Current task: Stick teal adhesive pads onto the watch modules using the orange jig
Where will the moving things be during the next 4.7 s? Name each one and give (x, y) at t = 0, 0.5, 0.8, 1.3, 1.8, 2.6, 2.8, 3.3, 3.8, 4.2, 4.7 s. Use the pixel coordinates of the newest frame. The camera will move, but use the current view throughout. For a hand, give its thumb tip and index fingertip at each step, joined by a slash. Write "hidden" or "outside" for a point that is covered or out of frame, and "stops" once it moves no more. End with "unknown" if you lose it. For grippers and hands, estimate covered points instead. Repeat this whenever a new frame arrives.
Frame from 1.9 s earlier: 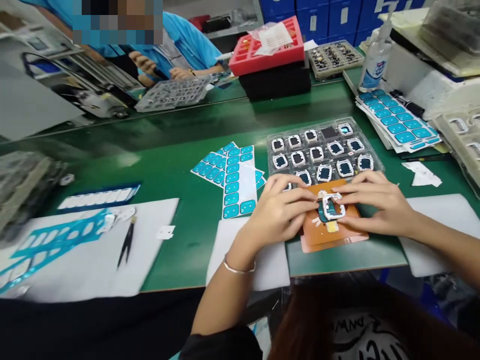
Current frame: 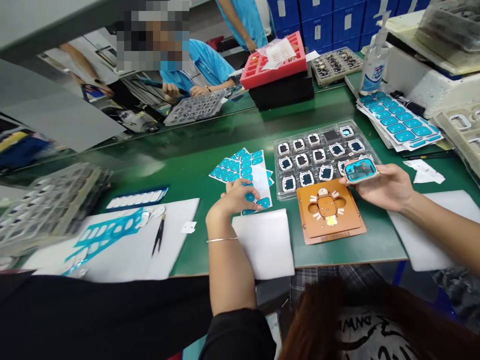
white watch module: (360, 170) (359, 173) (359, 172) (388, 143) (344, 133) (337, 134) (335, 134) (330, 135) stops
white watch module: (313, 139) (313, 139) (313, 139) (313, 139) (313, 139) (315, 142) (315, 136) (339, 189) (339, 190) (326, 199) (325, 201)
teal adhesive pad: (360, 170) (359, 173) (359, 170) (389, 142) hidden hidden hidden hidden hidden hidden hidden
teal adhesive pad: (263, 203) (265, 204) (265, 206) (274, 191) (294, 196) (332, 207) (331, 208) (331, 207) (330, 207) (326, 205) (330, 204)
left hand: (261, 208)/(259, 201) (267, 209)/(261, 202) (267, 211)/(261, 204) (279, 195)/(282, 187) (320, 206)/(333, 209) (318, 211)/(331, 211) (319, 217)/(330, 217) (323, 219)/(329, 213) (326, 224)/(330, 214) (325, 218)/(318, 193) (327, 219)/(323, 196)
right hand: (370, 169)/(350, 174) (368, 171)/(351, 177) (367, 166)/(346, 175) (398, 139)/(372, 147) (341, 143)/(338, 127) (314, 144)/(307, 142) (315, 142)/(310, 140) (343, 199)/(343, 196) (343, 202)/(342, 198) (332, 214)/(328, 207) (331, 215)/(331, 211)

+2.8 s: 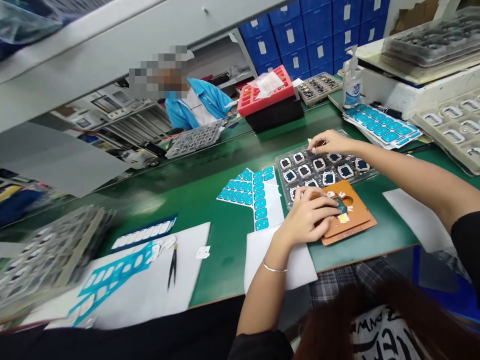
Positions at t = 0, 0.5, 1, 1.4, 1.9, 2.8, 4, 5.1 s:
white watch module: (313, 147) (345, 186) (345, 187) (335, 196) (334, 199) (346, 189) (352, 177) (309, 153)
teal adhesive pad: (341, 206) (340, 204) (339, 205) (336, 204) (339, 201) (346, 196) (357, 176) hidden
left hand: (331, 216)/(341, 214) (335, 217)/(339, 212) (338, 221)/(340, 211) (336, 216)/(326, 194) (338, 216)/(330, 197) (336, 206)/(339, 195) (275, 219)/(268, 215) (325, 203)/(335, 205)
right hand: (313, 152)/(308, 151) (349, 195)/(348, 193) (350, 198)/(348, 195) (342, 210)/(337, 205) (342, 212)/(341, 209) (355, 203)/(337, 189) (366, 176)/(346, 171) (317, 163)/(317, 163)

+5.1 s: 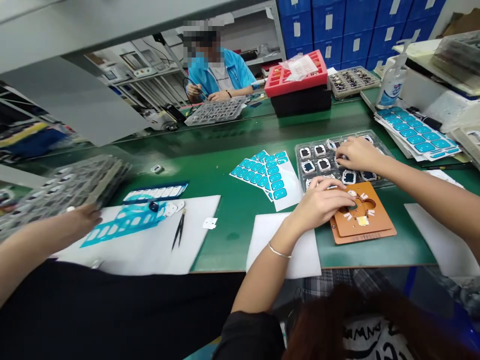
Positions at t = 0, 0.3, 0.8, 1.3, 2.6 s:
white watch module: (340, 160) (340, 160) (341, 162) (356, 172) (357, 202)
left hand: (345, 201)/(354, 206) (348, 206)/(357, 211) (345, 205)/(359, 207) (343, 206)/(357, 209) (359, 219)/(351, 194)
right hand: (338, 160)/(337, 160) (332, 152)/(328, 149) (333, 166)/(334, 163) (357, 168)/(350, 168) (364, 213)/(359, 199)

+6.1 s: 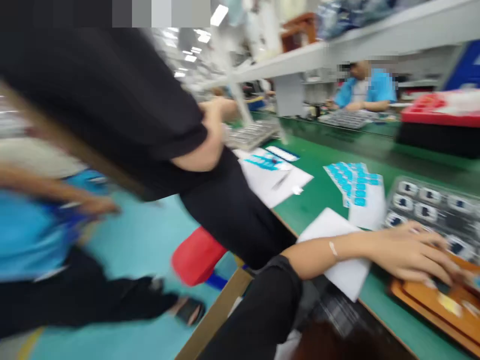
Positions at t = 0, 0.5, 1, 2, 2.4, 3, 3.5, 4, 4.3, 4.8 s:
white watch module: hidden outside outside (470, 231) (457, 224) stops
white watch module: (426, 212) (426, 212) (426, 212) (444, 215) (472, 291) (462, 281) (449, 278) (468, 282) outside outside
teal adhesive pad: hidden (446, 279) (447, 283) (450, 285) (444, 282) (448, 281) (456, 281) (464, 281) outside outside
left hand: (434, 289)/(445, 288) (425, 266)/(443, 288) (423, 268)/(446, 291) (424, 272)/(444, 292) (422, 269)/(443, 289) (436, 271)/(449, 263) (440, 293)/(440, 266) (434, 299)/(470, 259) (368, 207)/(361, 196) (360, 215)/(354, 202)

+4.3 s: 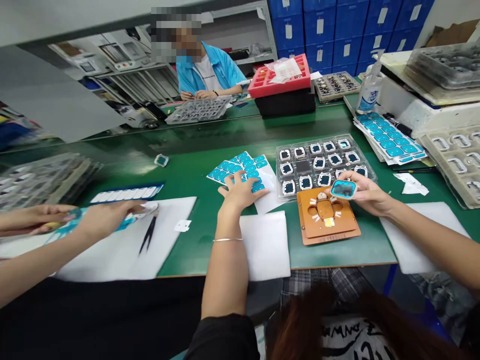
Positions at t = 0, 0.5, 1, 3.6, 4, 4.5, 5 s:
white watch module: (343, 188) (344, 190) (346, 178) (301, 165) stops
white watch module: (300, 152) (300, 152) (300, 152) (336, 205) (325, 205) (322, 207) (329, 204)
teal adhesive pad: (343, 188) (345, 190) (347, 177) hidden hidden hidden hidden
left hand: (266, 189)/(257, 183) (266, 200)/(255, 192) (261, 188)/(262, 176) (319, 217)/(327, 217) (322, 218)/(318, 196) (325, 224)/(319, 202) (321, 221)/(323, 186)
right hand: (351, 196)/(338, 181) (354, 195)/(341, 182) (355, 184)/(346, 170) (347, 210)/(337, 204) (335, 214)/(329, 206) (332, 216)/(328, 211) (332, 217)/(331, 194)

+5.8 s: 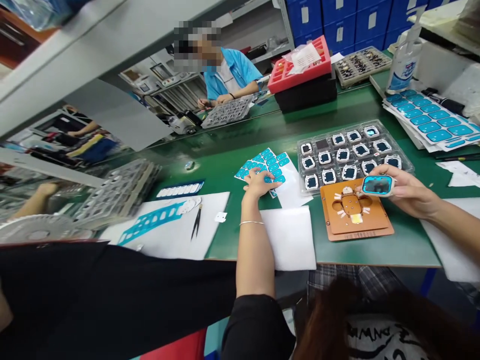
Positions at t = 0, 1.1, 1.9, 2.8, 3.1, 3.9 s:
white watch module: (377, 185) (381, 176) (321, 142) stops
white watch module: (306, 148) (306, 148) (306, 148) (310, 146) (358, 189) (360, 193)
teal adhesive pad: (377, 185) (381, 176) hidden hidden hidden hidden
left hand: (282, 184)/(274, 180) (341, 206)/(351, 210) (336, 207)/(355, 209) stops
right hand: (389, 191)/(371, 177) (385, 183)/(371, 164) (322, 145)/(316, 137) (312, 151)/(306, 144) (361, 197)/(354, 194) (367, 201)/(359, 197)

